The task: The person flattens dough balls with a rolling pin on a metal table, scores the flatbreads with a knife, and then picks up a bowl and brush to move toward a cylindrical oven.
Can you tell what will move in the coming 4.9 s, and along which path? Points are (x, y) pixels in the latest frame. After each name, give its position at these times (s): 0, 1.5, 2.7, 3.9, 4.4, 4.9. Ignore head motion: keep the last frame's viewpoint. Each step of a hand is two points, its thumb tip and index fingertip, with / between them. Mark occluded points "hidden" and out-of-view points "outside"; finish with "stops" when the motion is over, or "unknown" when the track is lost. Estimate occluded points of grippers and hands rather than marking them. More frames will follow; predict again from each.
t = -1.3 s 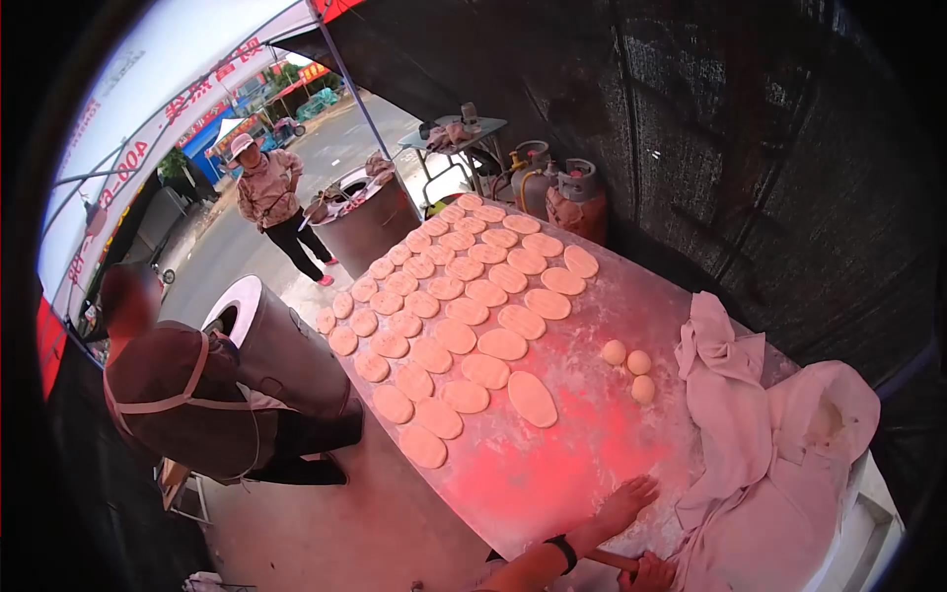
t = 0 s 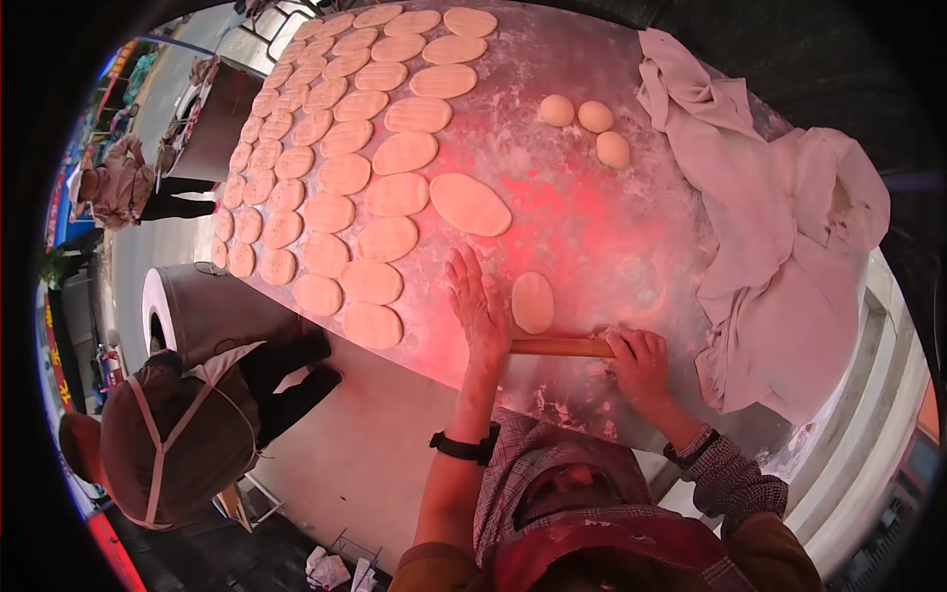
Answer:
wooden rolling pin: (570, 346) (531, 288) (515, 381) (632, 326) (643, 321) (686, 342)
dough piece: (533, 302) (523, 316) (527, 338) (455, 255) stops
dough piece: (613, 149) (613, 149) (613, 149) (613, 149) (616, 209) hidden
left hand: (508, 277)/(479, 247) (500, 244)/(473, 211) (514, 341)/(486, 318) (565, 176)/(548, 144) (624, 219)/(625, 188) (635, 310)/(652, 291)
right hand: (610, 361)/(611, 334) (549, 261)/(555, 223) (552, 404)/(541, 379) (657, 344)/(662, 319) (667, 344)/(680, 324) (696, 373)/(714, 362)

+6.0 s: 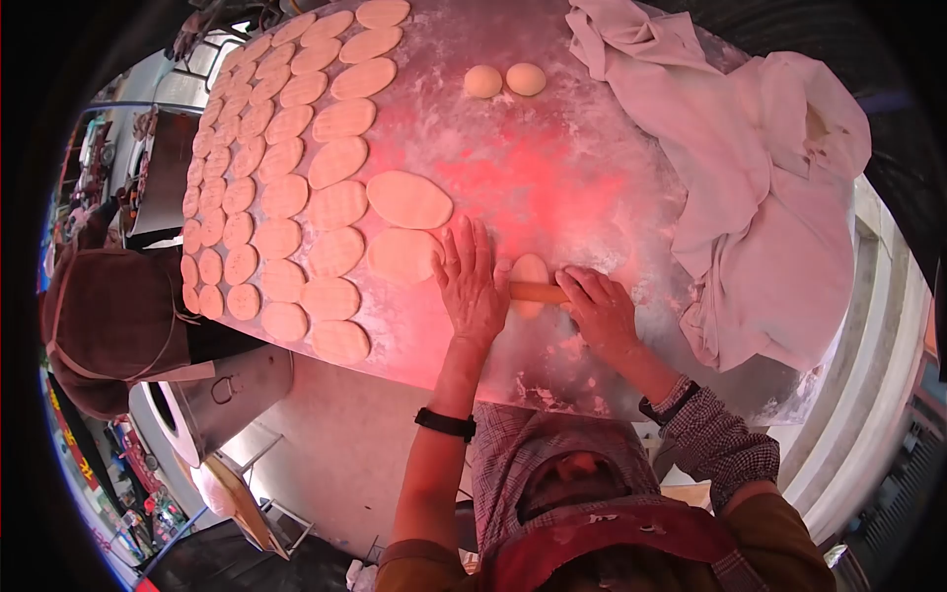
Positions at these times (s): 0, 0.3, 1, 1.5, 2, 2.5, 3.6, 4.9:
wooden rolling pin: (536, 293) (539, 274) (559, 336) (535, 306) (555, 394) (569, 354) (632, 287) (617, 295)
dough piece: (530, 284) (527, 272) (522, 324) (529, 322) (530, 339) (484, 336) (407, 305) (407, 305)
dough piece: (482, 81) (482, 81) (482, 81) (482, 81) (482, 81) (482, 81) (559, 225) hidden
left hand: (494, 251)/(460, 217) (510, 263)/(483, 224) (503, 336)/(482, 328) (516, 302)/(478, 260) (535, 404)/(507, 371) (452, 328)/(448, 323) (570, 217)/(564, 185) (584, 289)/(561, 255)
right hand: (572, 305)/(572, 267) (553, 281)/(561, 233) (599, 360)/(595, 335) (548, 305)/(557, 257) (564, 424)/(566, 388) (624, 375)/(622, 355) (658, 310)/(672, 292) (643, 337)/(654, 315)

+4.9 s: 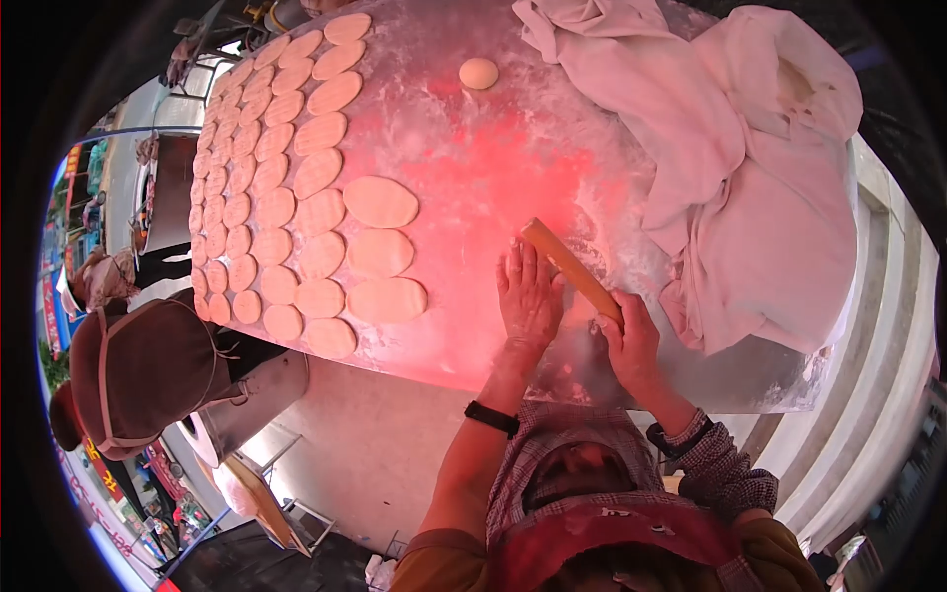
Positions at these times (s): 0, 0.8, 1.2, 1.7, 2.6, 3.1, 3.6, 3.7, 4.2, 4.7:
wooden rolling pin: (579, 277) (538, 337) (574, 321) (511, 295) (510, 297) (531, 341) (601, 332) (601, 310) (609, 285) (629, 261)
dough piece: hidden (516, 300) (487, 260) (496, 281) (492, 280) (497, 291) (402, 346) (397, 346) stops
left hand: (547, 273)/(522, 241) (505, 341)/(476, 305) (472, 274)/(452, 269) (479, 281)/(448, 248) (476, 300)/(453, 265) (495, 297)/(447, 281) (389, 350)/(393, 352) (383, 350)/(378, 357) (468, 69)/(437, 54) (554, 183)/(548, 150)
right hand: (609, 320)/(619, 295) (559, 367)/(553, 331) (604, 348)/(603, 326) (524, 293)/(520, 249) (526, 313)/(518, 269) (558, 350)/(546, 330) (631, 351)/(633, 332) (633, 332)/(635, 312) (634, 301)/(641, 277) (650, 286)/(665, 267)

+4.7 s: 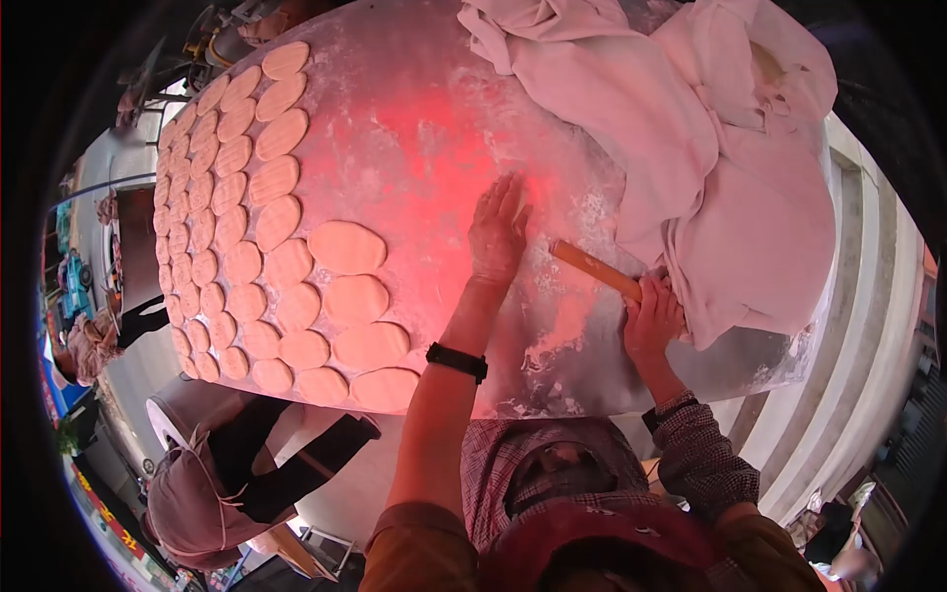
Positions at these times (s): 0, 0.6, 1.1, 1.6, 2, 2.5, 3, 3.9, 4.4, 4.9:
wooden rolling pin: (607, 275) (629, 298) (626, 293) (614, 300) (497, 273) (540, 342) (517, 321) (494, 259) (539, 258) (505, 315)
dough piece: hidden hidden hidden hidden (495, 296) (515, 325) (512, 333) (511, 325) (481, 321) (511, 348)
left hand: (523, 208)/(513, 176) (572, 325)/(583, 297) (492, 307)/(454, 290) (503, 297)/(456, 273) (468, 259)/(430, 229) (495, 313)/(476, 289) (485, 311)/(447, 282) (540, 366)/(514, 334) (489, 346)/(442, 322) (470, 306)/(435, 279)
right hand: (630, 298)/(644, 278) (648, 323)/(665, 307) (647, 321)/(664, 305) (635, 327)/(645, 304) (508, 267)/(508, 220) (568, 354)/(554, 333) (538, 323)/(531, 292) (537, 277)/(538, 239) (585, 305)/(585, 281) (534, 329)/(519, 297)

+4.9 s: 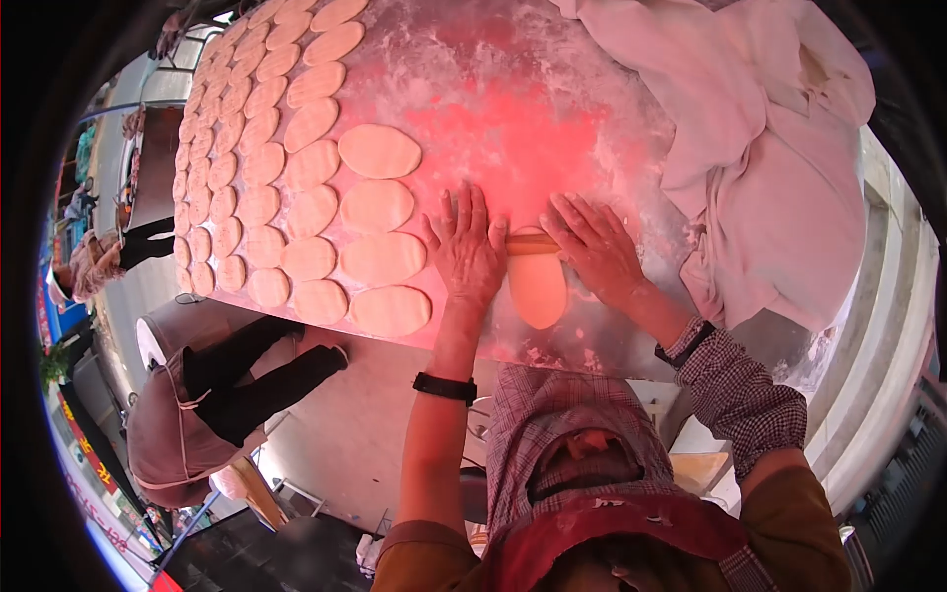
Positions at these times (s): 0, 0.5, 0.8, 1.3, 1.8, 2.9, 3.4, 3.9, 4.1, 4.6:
wooden rolling pin: (536, 243) (540, 277) (544, 339) (633, 283) (631, 166) (612, 106) stops
dough piece: (537, 278) (537, 291) (543, 310) (495, 180) (405, 97) (393, 102) stops
steel cleaver: hidden hidden hidden hidden hidden hidden (819, 375) (857, 335) (684, 222) (554, 250)
left hand: (502, 222)/(468, 190) (521, 274)/(482, 232) (533, 339)/(501, 301) (468, 157)/(460, 147) (431, 105)/(420, 74) (698, 210)/(657, 173) (693, 240)/(665, 202) (469, 358)/(441, 345) (415, 423)/(415, 420) (413, 358)/(426, 346)
right hand: (567, 259)/(558, 216) (569, 288)/(570, 236) (581, 363)/(573, 331) (666, 322)/(664, 292) (650, 211)/(660, 186) (827, 332)/(840, 323) (812, 429)/(817, 417) (782, 433)/(798, 401) (689, 311)/(682, 301) (607, 287)/(614, 269)

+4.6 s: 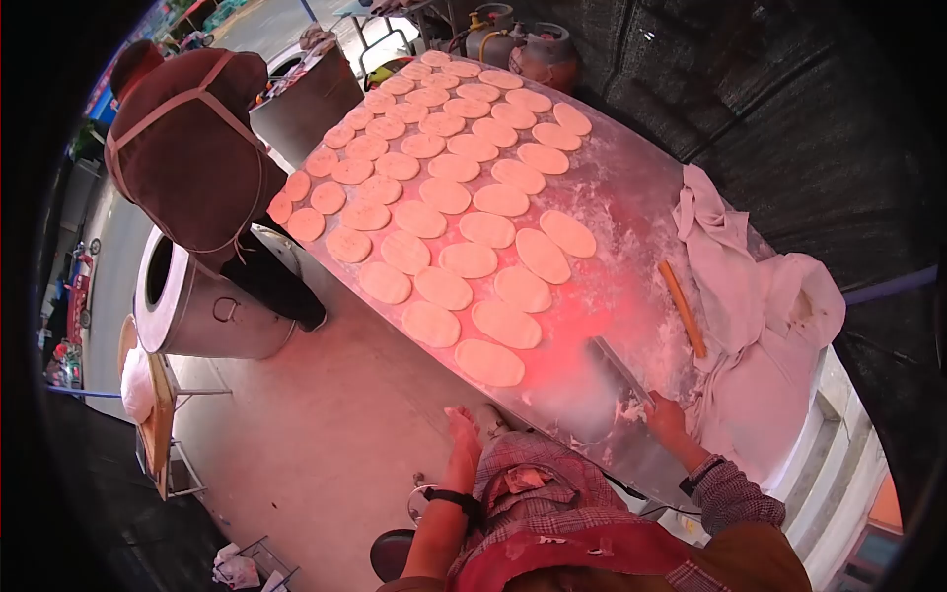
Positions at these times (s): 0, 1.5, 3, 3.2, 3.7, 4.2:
steel cleaver: (621, 374) (556, 246) (518, 316) (518, 321) (501, 346) (490, 369)
left hand: (453, 412)/(464, 409) (475, 402)/(495, 408) (479, 398)/(493, 401) (479, 397)/(493, 400) (480, 393)/(488, 397) (429, 484)/(437, 488)
right hand: (646, 405)/(650, 398) (583, 272)/(585, 263) (554, 341)/(553, 330) (553, 350)/(551, 337) (537, 376)/(535, 362) (529, 397)/(528, 386)

